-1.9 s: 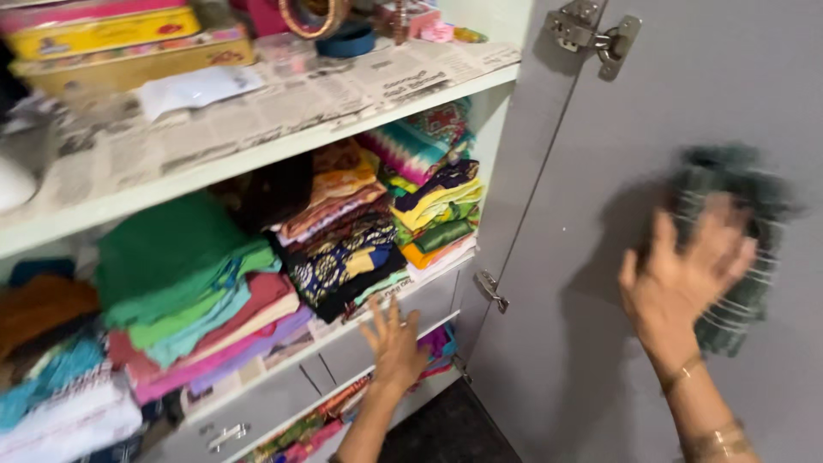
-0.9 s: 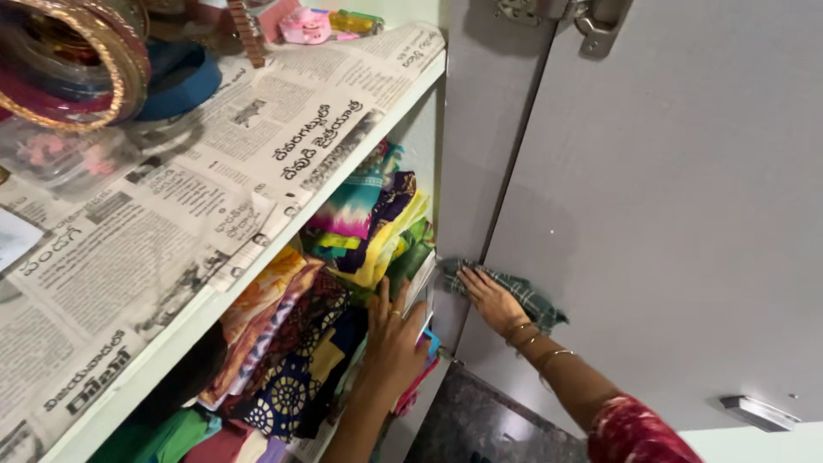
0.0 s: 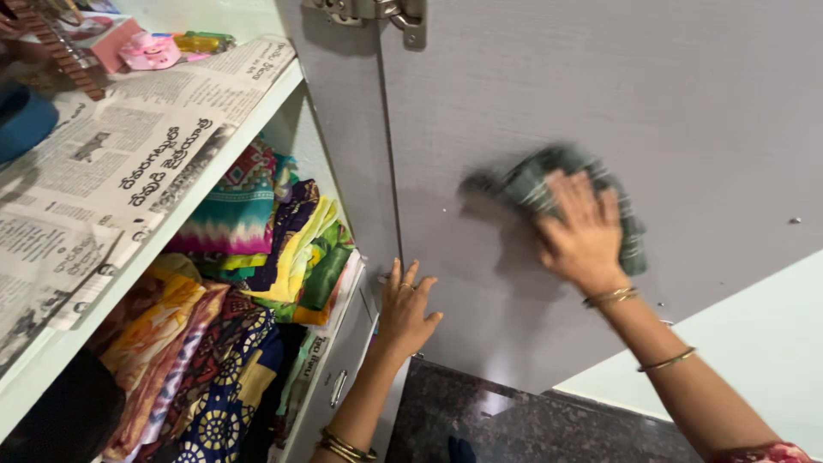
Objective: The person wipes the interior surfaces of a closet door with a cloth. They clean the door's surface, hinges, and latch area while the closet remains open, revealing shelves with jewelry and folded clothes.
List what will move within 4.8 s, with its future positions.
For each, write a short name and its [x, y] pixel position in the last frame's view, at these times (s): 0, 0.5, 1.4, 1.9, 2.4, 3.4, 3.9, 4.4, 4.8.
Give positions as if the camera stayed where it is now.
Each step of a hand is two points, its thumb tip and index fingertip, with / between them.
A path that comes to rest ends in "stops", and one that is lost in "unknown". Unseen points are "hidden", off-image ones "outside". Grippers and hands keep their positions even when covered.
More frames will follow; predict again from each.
dark green plaid cloth: [566, 199] [600, 302] [619, 322] [714, 259] [595, 319] [455, 335] outside hidden hidden
left hand: [439, 316]/[433, 279] [462, 331]/[456, 295] [571, 338]/[564, 300] [607, 334]/[593, 295] [580, 344]/[564, 309] [416, 380]/[420, 366] outside unknown
right hand: [544, 251]/[538, 231] [591, 307]/[552, 304] [609, 347]/[589, 333] [686, 299]/[708, 271] [608, 307]/[603, 300] [509, 342]/[474, 326] outside unknown

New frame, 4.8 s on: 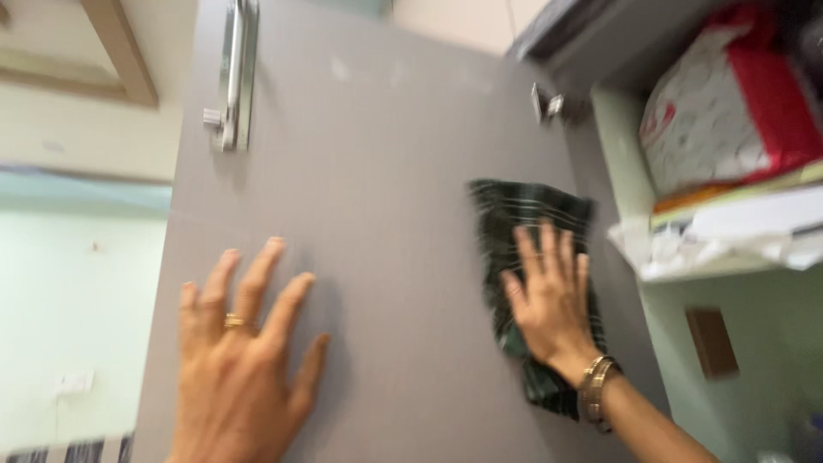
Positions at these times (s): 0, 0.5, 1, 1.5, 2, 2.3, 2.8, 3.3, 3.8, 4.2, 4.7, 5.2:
dark green plaid cloth: [534, 277] [591, 157] [574, 111] [589, 106] [458, 105] [556, 87] [470, 87] [428, 94] [305, 80] [283, 104] [373, 95] [292, 206]
left hand: [322, 337]/[304, 278] [459, 201]/[442, 136] [462, 188]/[452, 124] [458, 184]/[448, 122] [409, 171]/[388, 113] [284, 118]/[241, 56] [200, 77]/[102, 98] [207, 143]/[127, 165] [193, 157]/[120, 185] [189, 154]/[116, 179] [165, 149]/[133, 190] [138, 133]/[142, 171]
right hand: [504, 281]/[523, 232] [541, 158]/[549, 118] [534, 98]/[537, 66] [554, 66]/[569, 45] [423, 118]/[427, 66] [503, 64]/[531, 40] [424, 76]/[445, 38] [373, 44]/[418, 28] [248, 53]/outside [227, 63]/[235, 10] [354, 81]/[328, 16] [272, 127]/[247, 124]

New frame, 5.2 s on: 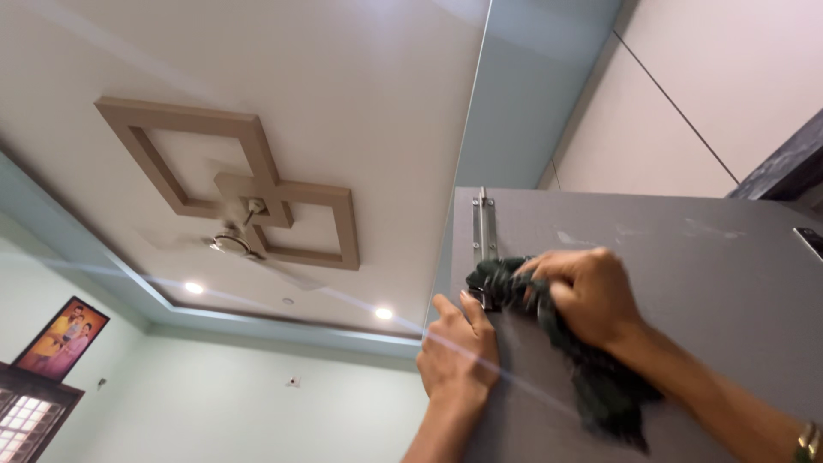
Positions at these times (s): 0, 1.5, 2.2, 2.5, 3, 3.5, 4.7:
dark green plaid cloth: [572, 334] [763, 217] outside [789, 323] [614, 319] [523, 280] [496, 352]
left hand: [467, 288]/[453, 314] [496, 277]/[451, 307] [628, 317]/[582, 251] [636, 318]/[591, 255] [451, 370]/[370, 320] [416, 392]/[373, 398] [432, 353]/[397, 362]
right hand: [549, 273]/[526, 272] [723, 222]/[736, 190] [792, 250]/[809, 232] [728, 319]/[718, 268] [578, 331]/[556, 284] [468, 284]/[484, 245] [500, 372]/[461, 327]

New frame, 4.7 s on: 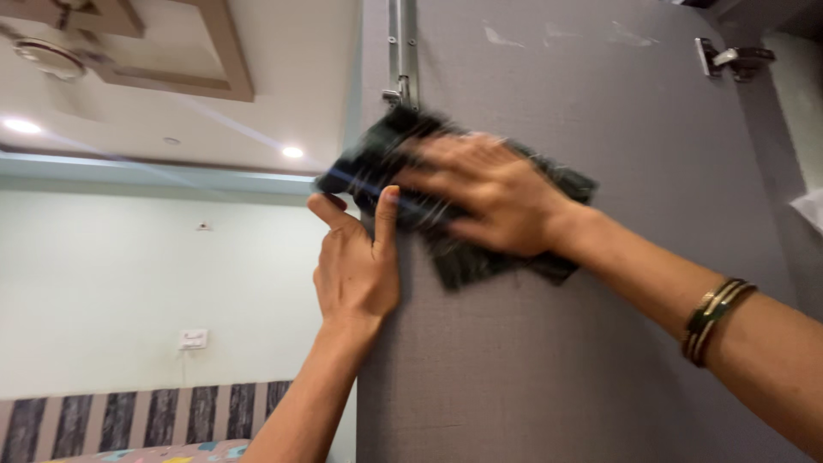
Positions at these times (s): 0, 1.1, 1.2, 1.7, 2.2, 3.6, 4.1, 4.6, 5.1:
dark green plaid cloth: [457, 195] [685, 197] [710, 163] [777, 275] [670, 280] [400, 256] [443, 275] [502, 358] [630, 401]
left hand: [394, 192]/[339, 206] [627, 257]/[600, 185] [649, 258]/[621, 187] [647, 256]/[622, 185] [579, 258]/[545, 200] outside/[225, 434] outside/[206, 438] outside/[239, 435] [441, 403]/[413, 341]
right hand: [455, 217]/[422, 166] [676, 186]/[689, 157] [693, 160]/[707, 128] [734, 247]/[765, 208] [625, 320]/[604, 258] [356, 253]/[310, 231] [405, 280]/[373, 268] [470, 389]/[425, 377] [611, 423]/[576, 434]

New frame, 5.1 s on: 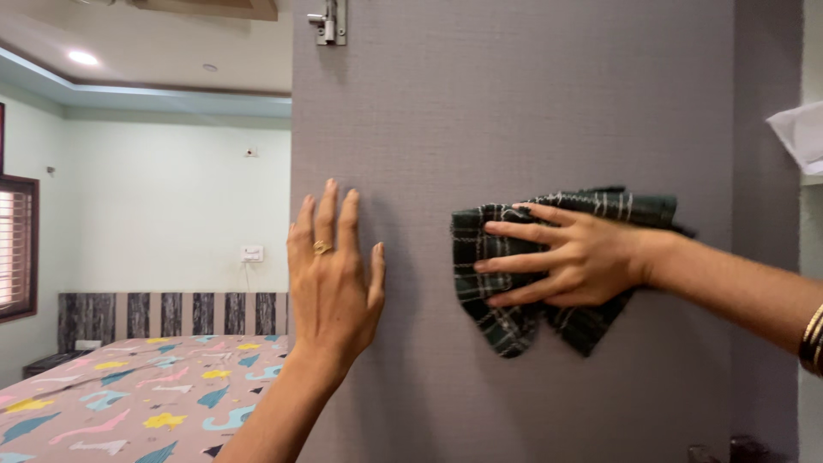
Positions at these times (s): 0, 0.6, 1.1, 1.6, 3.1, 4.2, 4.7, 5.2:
dark green plaid cloth: [556, 264] [636, 180] [721, 213] [755, 225] [656, 199] [418, 321] [372, 213] [475, 218]
left hand: [375, 250]/[350, 198] [524, 192]/[519, 146] [634, 200]/[627, 141] [634, 209]/[630, 149] [570, 204]/[567, 154] [315, 348]/[268, 322] [309, 409]/[283, 369] [309, 372]/[340, 360]
right hand: [538, 282]/[498, 286] [612, 189]/[572, 180] [689, 190]/[712, 145] [729, 211]/[743, 166] [615, 224]/[609, 178] [392, 355]/[347, 323] [324, 256]/[298, 194] [417, 218]/[400, 166]

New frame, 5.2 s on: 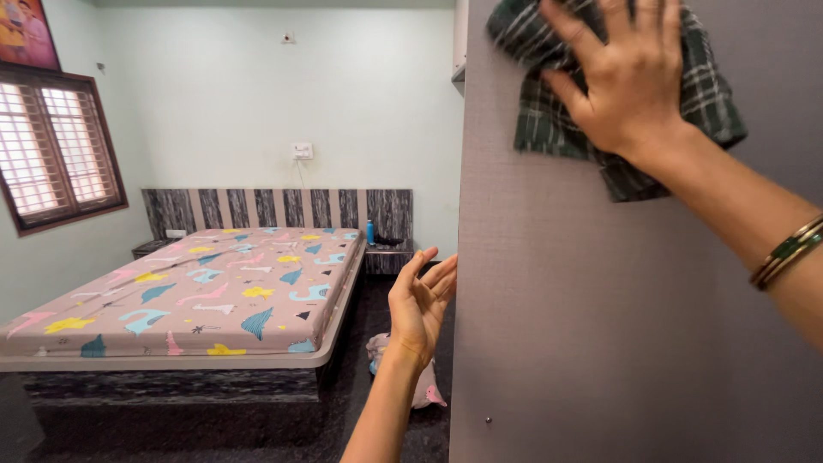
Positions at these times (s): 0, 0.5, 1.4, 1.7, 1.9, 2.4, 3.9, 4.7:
dark green plaid cloth: [617, 90] [568, 195] [779, 73] [786, 188] outside outside outside [810, 306]
left hand: [415, 259]/[436, 250] [421, 238]/[442, 235] [559, 185]/[520, 139] [630, 156]/[608, 105] [686, 145]/[674, 89] [740, 166]/[735, 108] [756, 195]/[769, 134] [762, 193]/[777, 131]
right hand: [537, 95]/[530, 26] [534, 234]/[495, 205] [702, 96]/[724, 34] [769, 222]/[728, 212] [815, 64]/outside [798, 151]/outside outside [800, 279]/[813, 255]

